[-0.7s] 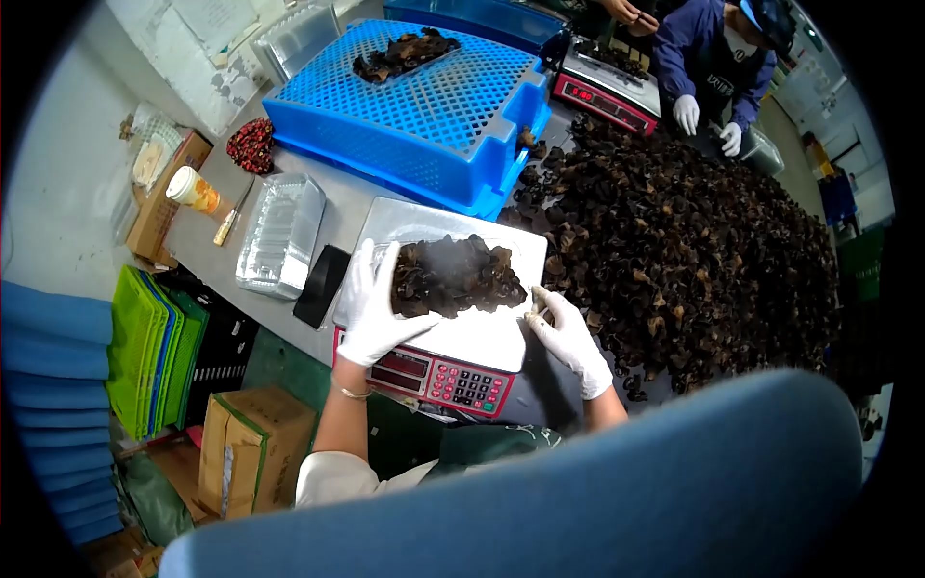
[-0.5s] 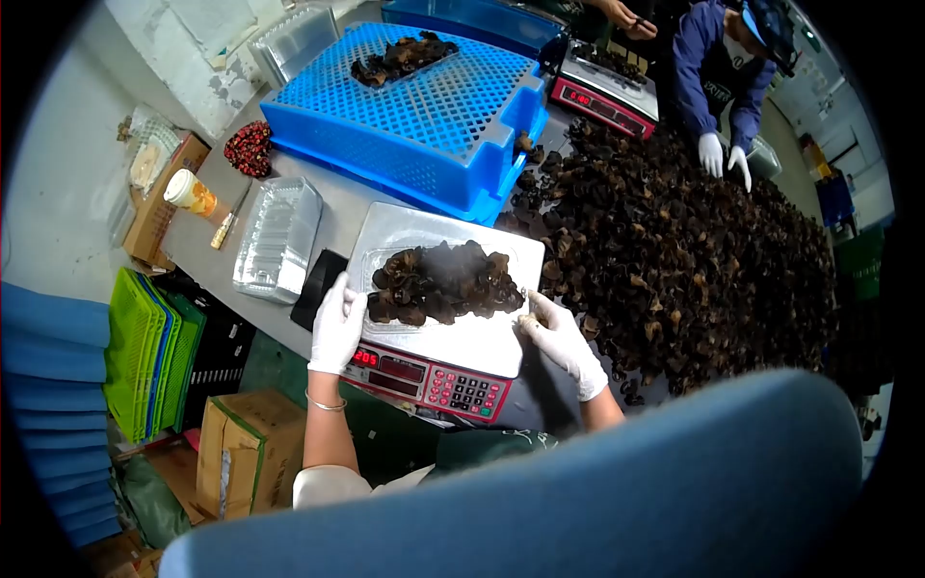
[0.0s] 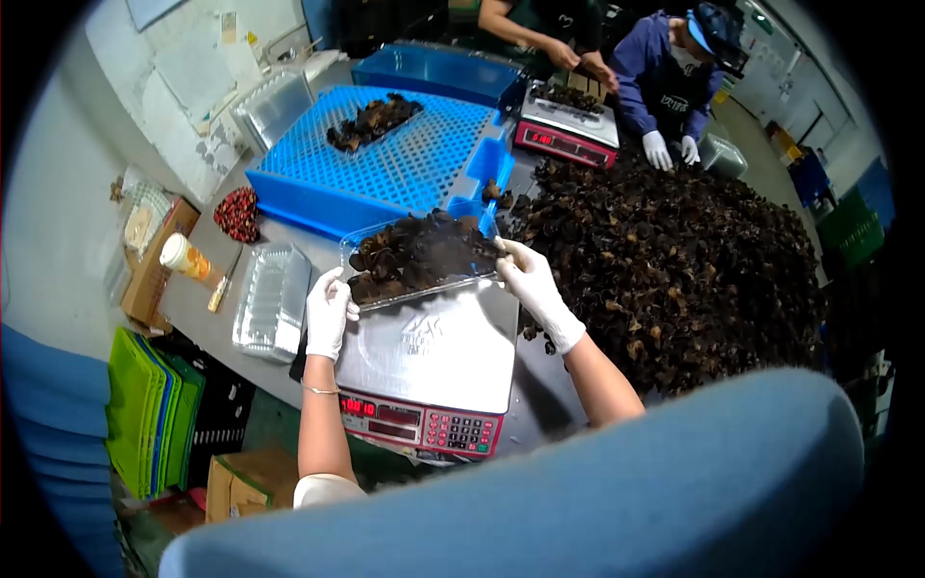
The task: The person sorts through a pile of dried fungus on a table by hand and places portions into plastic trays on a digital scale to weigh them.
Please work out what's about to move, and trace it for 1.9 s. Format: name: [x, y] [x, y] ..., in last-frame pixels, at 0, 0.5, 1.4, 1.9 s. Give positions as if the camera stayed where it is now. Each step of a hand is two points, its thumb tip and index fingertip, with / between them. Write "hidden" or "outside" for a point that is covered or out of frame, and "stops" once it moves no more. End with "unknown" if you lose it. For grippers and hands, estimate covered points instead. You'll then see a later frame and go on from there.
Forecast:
clear plastic tray filled with dried fungus: [422, 256] [409, 151] stops
empty clear plastic tray: [270, 298] [270, 298] [287, 290] [434, 335]
left hand: [346, 284]/[341, 269] [359, 213]/[345, 197] [262, 292]/[260, 295] [398, 382]/[396, 359]
right hand: [499, 262]/[497, 243] [492, 264]/[489, 246] [642, 395]/[645, 384] [613, 370]/[609, 369]

